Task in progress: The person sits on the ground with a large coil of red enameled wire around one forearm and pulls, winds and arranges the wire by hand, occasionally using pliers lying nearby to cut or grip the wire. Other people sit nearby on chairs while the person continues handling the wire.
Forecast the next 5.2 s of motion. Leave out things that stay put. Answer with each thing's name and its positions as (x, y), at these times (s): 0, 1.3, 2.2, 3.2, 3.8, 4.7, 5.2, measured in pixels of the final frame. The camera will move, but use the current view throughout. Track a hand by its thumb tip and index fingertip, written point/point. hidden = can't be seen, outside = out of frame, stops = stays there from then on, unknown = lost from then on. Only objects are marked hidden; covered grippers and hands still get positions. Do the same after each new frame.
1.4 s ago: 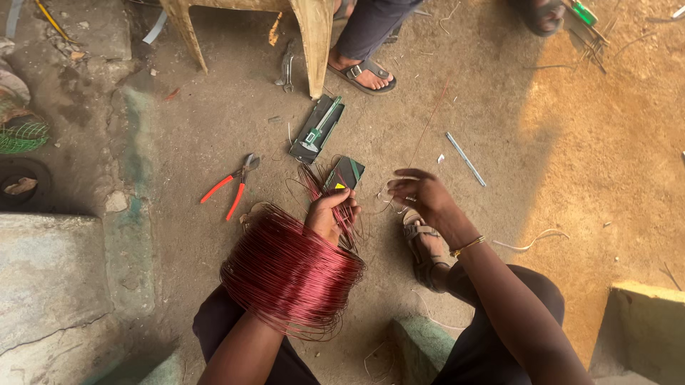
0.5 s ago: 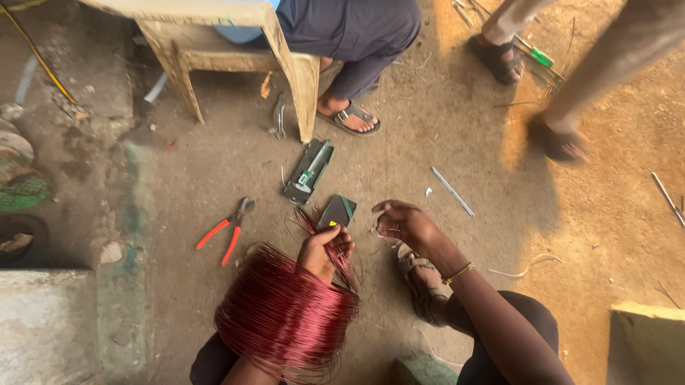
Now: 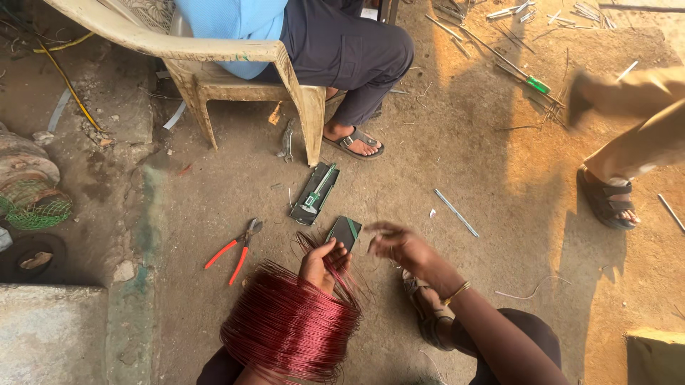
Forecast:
large coil of red enameled wire: (290, 323) (292, 328) (278, 334) (299, 324) (303, 321) (295, 320) (292, 324)
left hand: (332, 240)/(337, 245) (342, 244)/(349, 245) (319, 244)/(320, 246) (347, 246)/(349, 246) (347, 237)/(348, 236) (350, 236)/(349, 236) (344, 236)/(344, 236)
right hand: (376, 243)/(365, 235) (457, 213)/(450, 202) (575, 204)/(591, 191) (447, 205)/(444, 193) (422, 197)/(420, 185) (440, 173)/(440, 161) (445, 167)/(447, 155)

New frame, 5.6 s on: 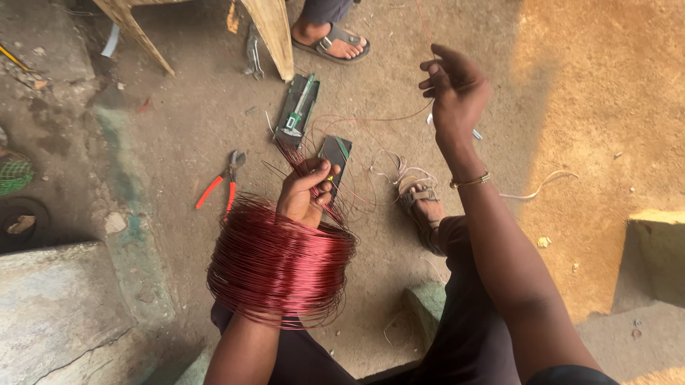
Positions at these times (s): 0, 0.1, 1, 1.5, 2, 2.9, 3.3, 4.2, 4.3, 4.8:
large coil of red enameled wire: (281, 262) (281, 262) (276, 265) (275, 265) (275, 266) (272, 267) stops
right hand: (432, 65)/(432, 48) (430, 65)/(430, 48) (426, 62)/(429, 43) (405, 83)/(401, 68) (416, 76)/(412, 65) (397, 67)/(391, 65) (405, 62)/(400, 63) (399, 79)/(394, 75) (397, 82)/(391, 80) (392, 82)/(388, 81)

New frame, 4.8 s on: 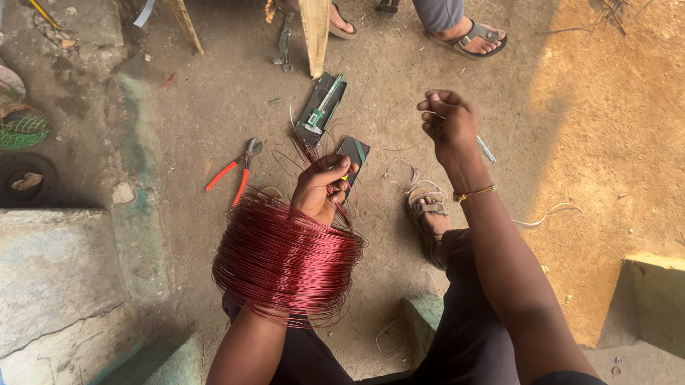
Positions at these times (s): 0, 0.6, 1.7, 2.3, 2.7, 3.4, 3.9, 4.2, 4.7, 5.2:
left hand: (346, 161)/(346, 162) (347, 161)/(347, 161) (345, 166)/(346, 167) (343, 162)/(347, 163) (347, 164)/(351, 164) (346, 167)/(350, 165) (353, 176)/(356, 175) (357, 181)/(361, 182) (357, 185)/(361, 186) (359, 192)/(363, 189)
right hand: (433, 93)/(429, 91) (437, 92)/(434, 89) (437, 87)/(430, 82) (452, 100)/(447, 99) (438, 92)/(431, 91) (424, 105)/(414, 108) (421, 143)/(415, 141) (418, 167)/(406, 161) (422, 155)/(415, 144) (512, 101)/(522, 76)

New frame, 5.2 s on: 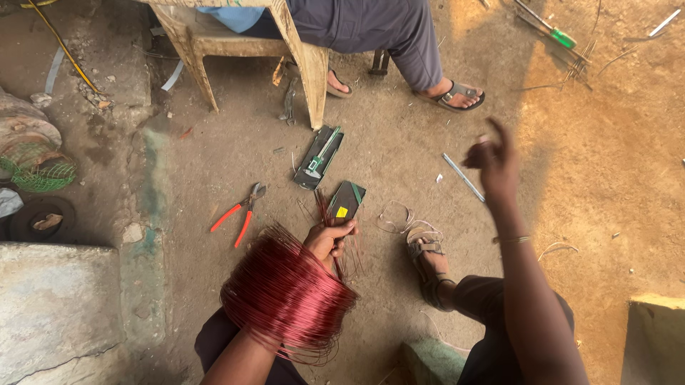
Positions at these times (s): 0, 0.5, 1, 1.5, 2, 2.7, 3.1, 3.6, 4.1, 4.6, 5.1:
large coil of red enameled wire: (288, 293) (285, 297) (292, 289) (291, 275) (299, 264) stops
left hand: (351, 226)/(356, 224) (352, 229)/(354, 228) (351, 222)/(353, 222) (354, 211)/(355, 216) (359, 206)/(359, 207) stops
right hand: (482, 142)/(489, 122) (525, 141)/(558, 114) (390, 204)/(376, 195) (334, 280)/(304, 265) (324, 324)/(289, 315) (324, 321)/(304, 306) (322, 320)/(298, 304) (334, 321)/(315, 302) (339, 316)/(324, 300) (335, 324)/(321, 307) (338, 319)/(318, 306)

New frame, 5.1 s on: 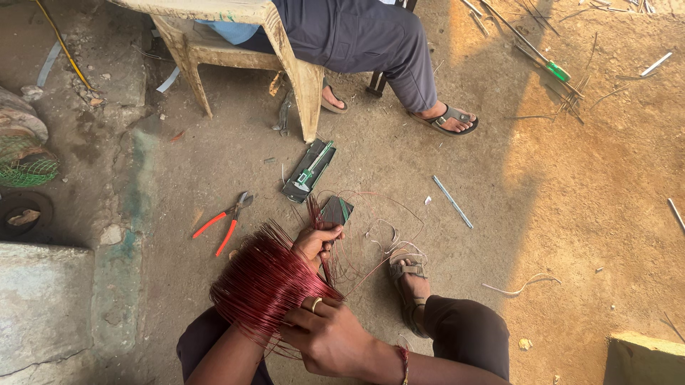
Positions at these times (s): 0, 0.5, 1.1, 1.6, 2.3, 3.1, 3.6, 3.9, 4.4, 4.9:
large coil of red enameled wire: (272, 283) (273, 283) (273, 284) (272, 284) (273, 282) (276, 281) (269, 291) (269, 289) (287, 277) (268, 275)
left hand: (339, 229)/(339, 230) (339, 231)/(339, 230) (341, 230)/(343, 231) (338, 230)/(340, 231) (340, 230)/(341, 230) (342, 229)/(342, 229) (339, 226)/(339, 226) (340, 222)/(342, 221) (355, 215)/(355, 212) (330, 233)/(335, 222)
right hand: (305, 347)/(285, 332) (305, 347)/(283, 332) (298, 337)/(281, 334) (301, 344)/(292, 343) (297, 349)/(278, 334) (284, 345)/(278, 340) (314, 313)/(307, 311) (302, 317)/(299, 308) (306, 311)/(313, 305) (284, 333)/(288, 327)

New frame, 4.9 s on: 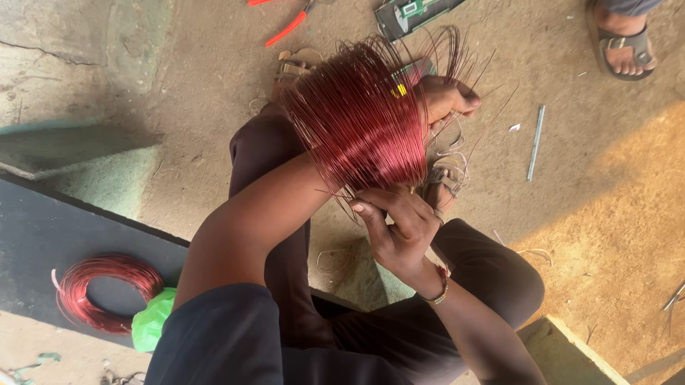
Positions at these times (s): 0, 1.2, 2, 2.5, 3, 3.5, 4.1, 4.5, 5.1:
large coil of red enameled wire: (356, 120) (357, 119) (340, 119) (332, 120) (333, 120) (321, 116) stops
left hand: (468, 119)/(478, 108) (466, 102)/(456, 108) (451, 95)/(447, 100) (445, 91)/(445, 92) (444, 82)/(443, 84) (433, 78)/(431, 81) (431, 77)/(429, 82) (432, 79)/(432, 83) (425, 82)/(426, 84)
right hand: (354, 199)/(363, 197) (351, 207)/(349, 201) (340, 208)/(346, 208) (404, 173)/(415, 170) (482, 150)/(477, 151) (488, 155)/(477, 159) (507, 152)/(498, 146) (499, 154)/(487, 148) (488, 144)/(479, 139)

